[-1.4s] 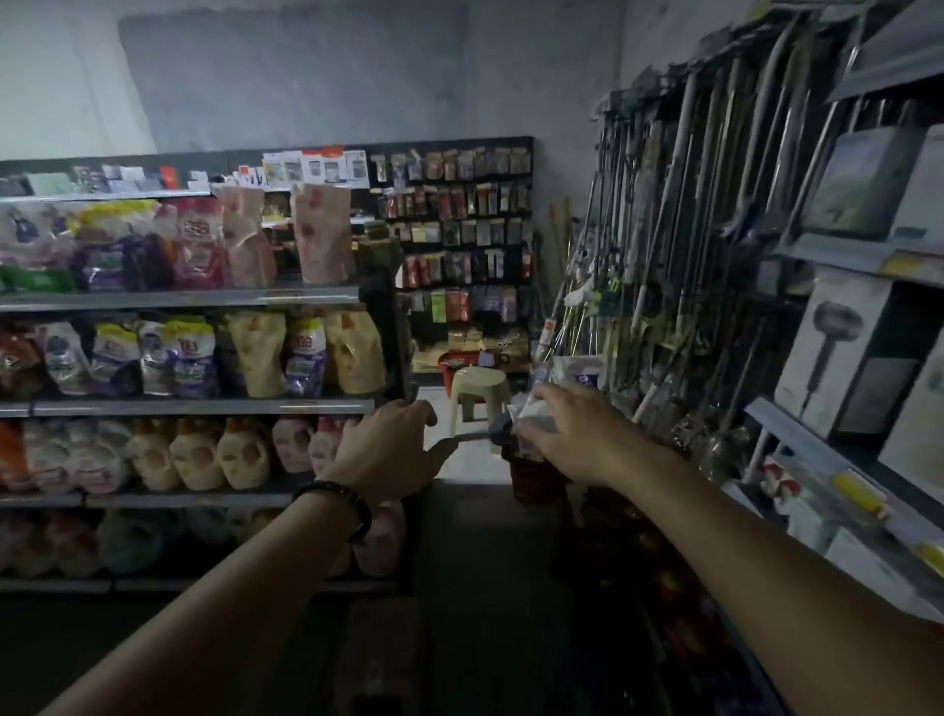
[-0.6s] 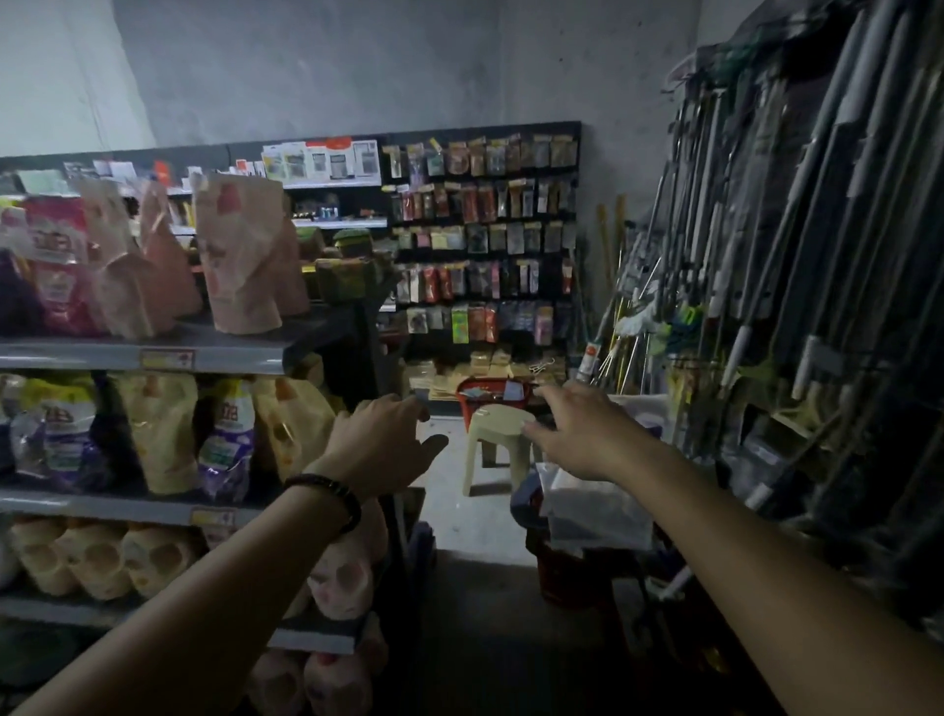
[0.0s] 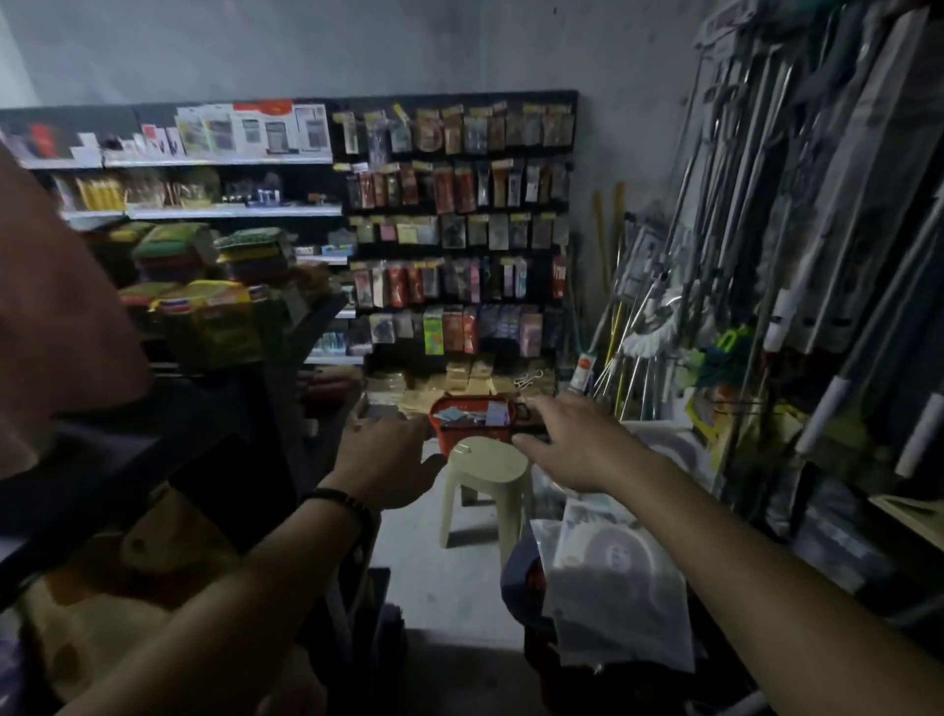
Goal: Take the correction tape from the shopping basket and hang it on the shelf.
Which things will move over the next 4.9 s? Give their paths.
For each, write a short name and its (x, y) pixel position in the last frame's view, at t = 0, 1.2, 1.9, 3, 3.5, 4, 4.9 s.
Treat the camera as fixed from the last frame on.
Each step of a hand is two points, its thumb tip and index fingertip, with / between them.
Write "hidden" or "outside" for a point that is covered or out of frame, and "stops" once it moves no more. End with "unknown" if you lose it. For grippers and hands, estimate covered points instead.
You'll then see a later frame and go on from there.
left hand: (453, 454)/(432, 432) (430, 311)/(419, 311) (426, 293)/(418, 294) (436, 306)/(434, 307) (452, 312)/(449, 315) (453, 335)/(453, 332) (480, 385)/(479, 383)
right hand: (512, 435)/(528, 411) (448, 308)/(454, 307) (440, 290)/(442, 288) (458, 308)/(466, 309) (473, 315)/(480, 322) (486, 332)/(490, 335) (494, 390)/(497, 391)

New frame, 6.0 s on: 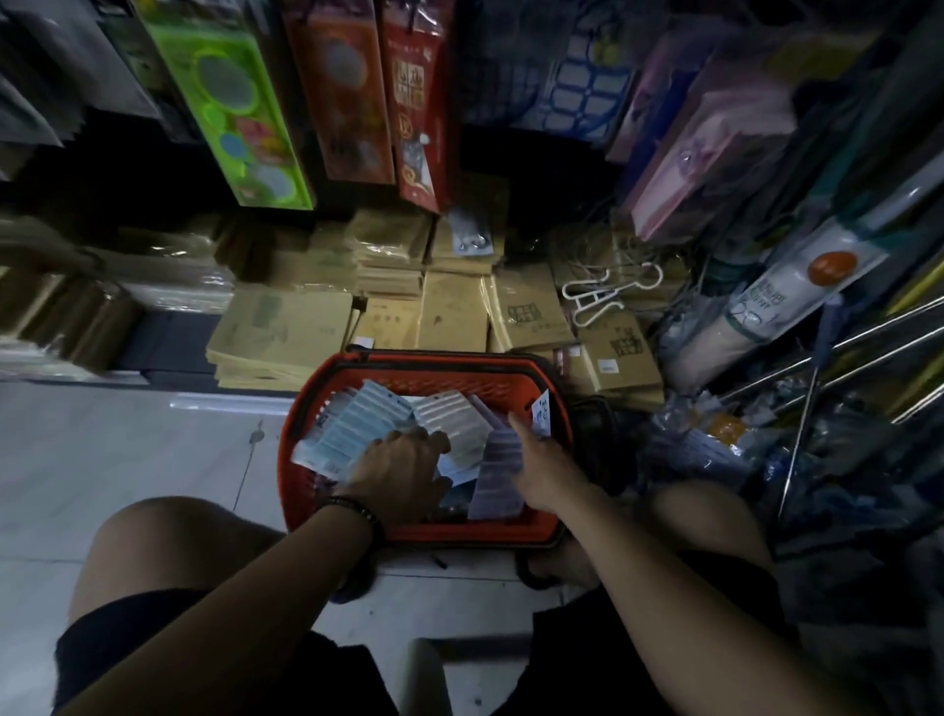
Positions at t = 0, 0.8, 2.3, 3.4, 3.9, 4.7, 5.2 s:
purple correction tape pack: (499, 472) (529, 463) (425, 415) outside hidden hidden hidden
left hand: (452, 479)/(449, 443) (457, 504)/(447, 456) (439, 418)/(432, 403) outside unknown
right hand: (506, 473)/(512, 409) (564, 457)/(557, 429) (520, 409)/(506, 401) unknown

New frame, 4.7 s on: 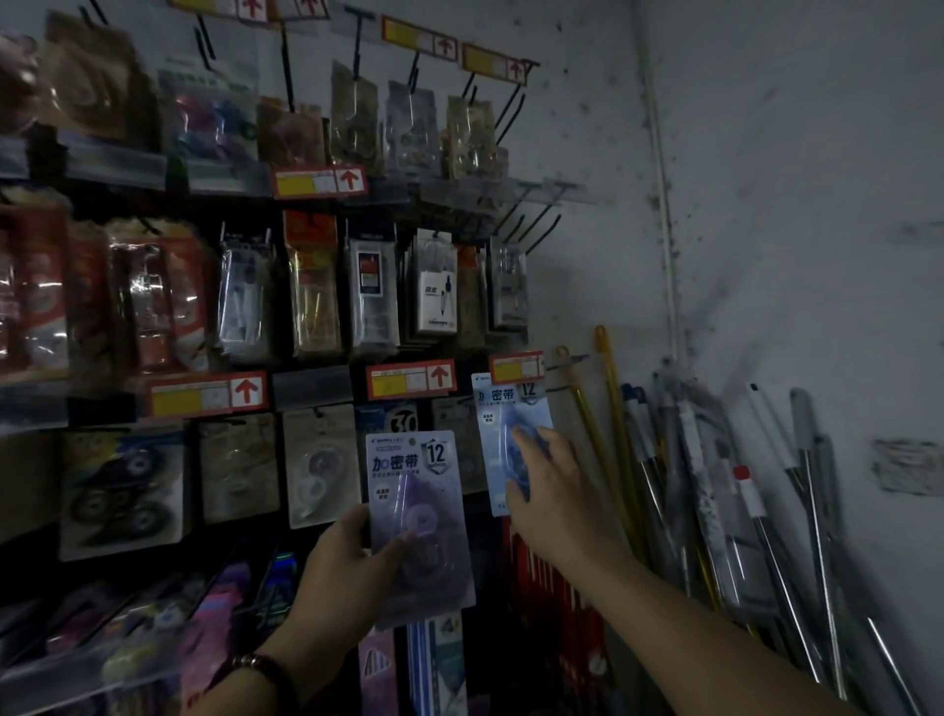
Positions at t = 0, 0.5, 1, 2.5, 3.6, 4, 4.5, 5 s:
purple correction tape pack: (419, 524) (428, 534) (439, 536) (513, 440) (513, 451) stops
blue correction tape pack: (513, 440) (517, 452) (490, 451) (490, 451) hidden hidden hidden hidden
left hand: (415, 530)/(406, 515) (426, 540)/(420, 528) (451, 540)/(432, 532) (450, 596)/(444, 581) outside outside unknown
right hand: (507, 475)/(520, 416) (518, 480)/(524, 426) (480, 513)/(483, 475) (509, 469)/(517, 418) outside outside unknown

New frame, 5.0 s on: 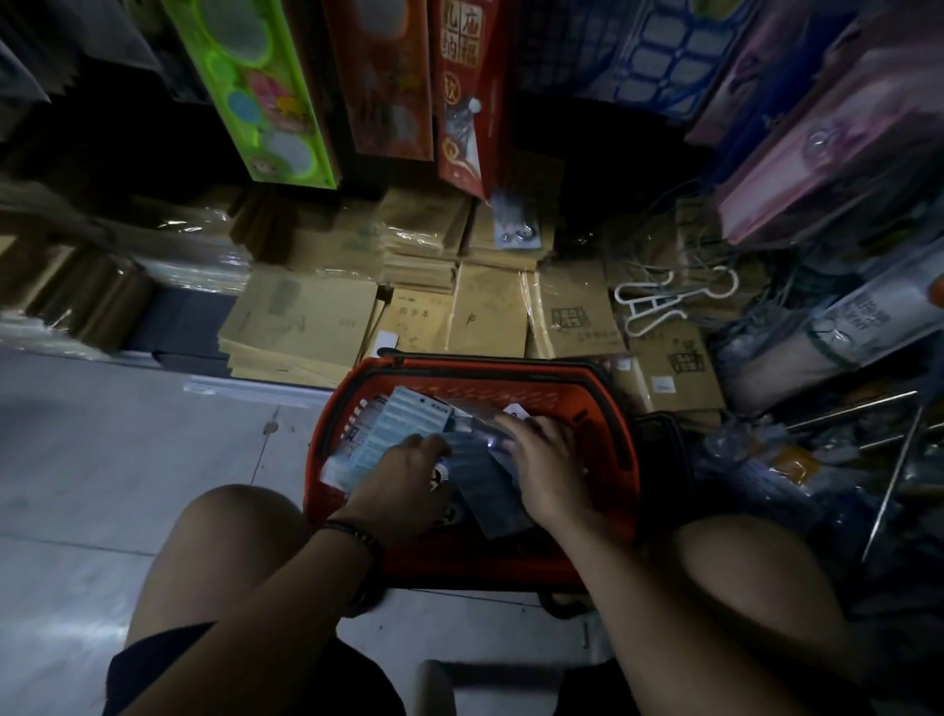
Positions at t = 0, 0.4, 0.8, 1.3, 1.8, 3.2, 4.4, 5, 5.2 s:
blue correction tape pack: hidden (486, 457) (450, 453) (440, 491) hidden hidden hidden hidden hidden
gray correction tape pack: (490, 433) (460, 392) (462, 370) (495, 299) (590, 97) hidden hidden hidden hidden
left hand: (454, 479)/(449, 446) (469, 480)/(381, 407) (458, 439)/(461, 436) (465, 438)/(459, 417) (657, 200)/(642, 141) unknown
right hand: (510, 443)/(495, 417) (531, 434)/(523, 421) (505, 452)/(491, 439) (482, 496)/(471, 396) (690, 245)/outside unknown

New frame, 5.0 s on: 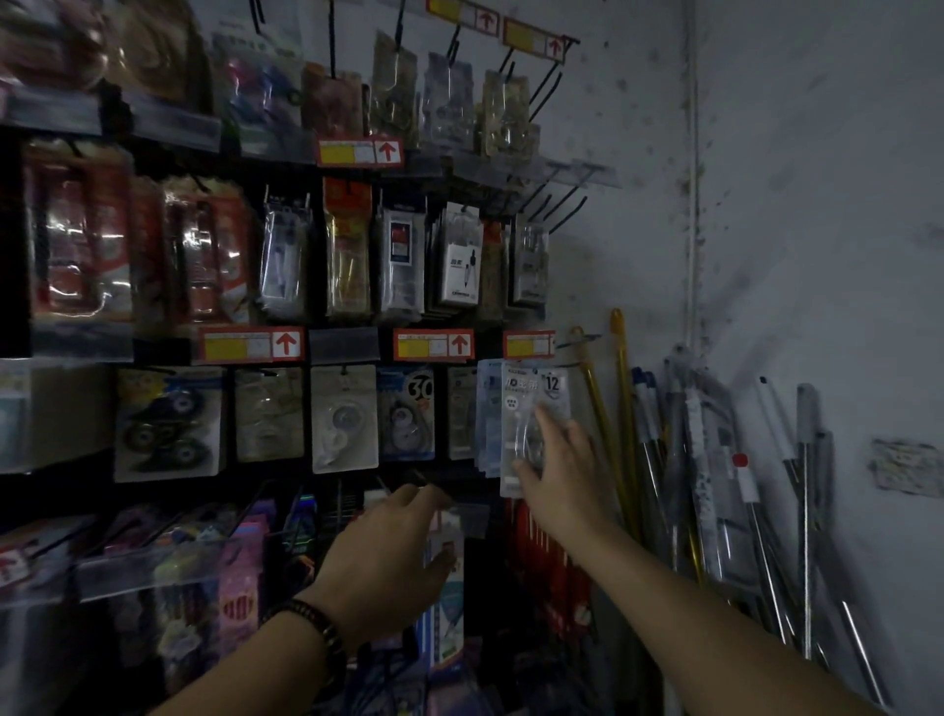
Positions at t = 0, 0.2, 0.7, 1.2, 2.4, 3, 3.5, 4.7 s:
gray correction tape pack: (534, 430) (530, 420) (524, 424) (513, 420) stops
left hand: (460, 543)/(455, 490) (445, 552)/(441, 503) (431, 565)/(434, 516) (377, 699)/(381, 654) outside outside outside outside
right hand: (515, 452)/(542, 390) (514, 439)/(538, 378) (519, 438)/(529, 390) (493, 528)/(497, 494) outside outside outside outside

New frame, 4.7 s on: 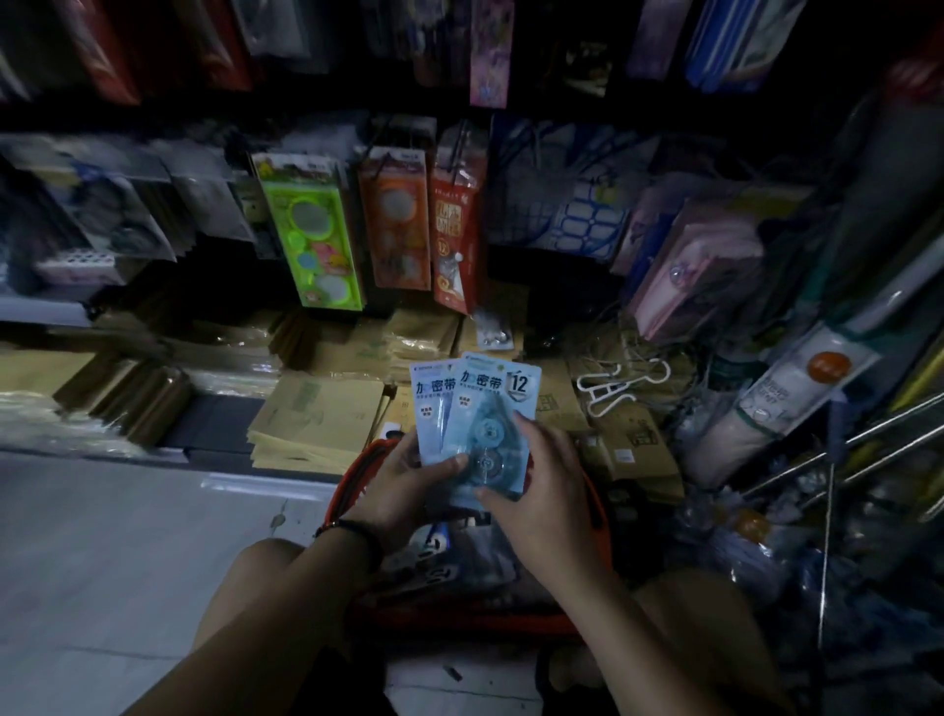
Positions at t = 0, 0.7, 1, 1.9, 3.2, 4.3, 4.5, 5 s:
teal correction tape pack: (491, 430) outside outside outside outside hidden hidden hidden
blue correction tape pack: (437, 428) (590, 20) outside outside outside outside outside outside
left hand: (469, 461)/(464, 429) (605, 28)/outside outside outside outside outside outside outside
right hand: (479, 490)/(513, 417) (704, 93)/outside outside outside outside outside outside outside

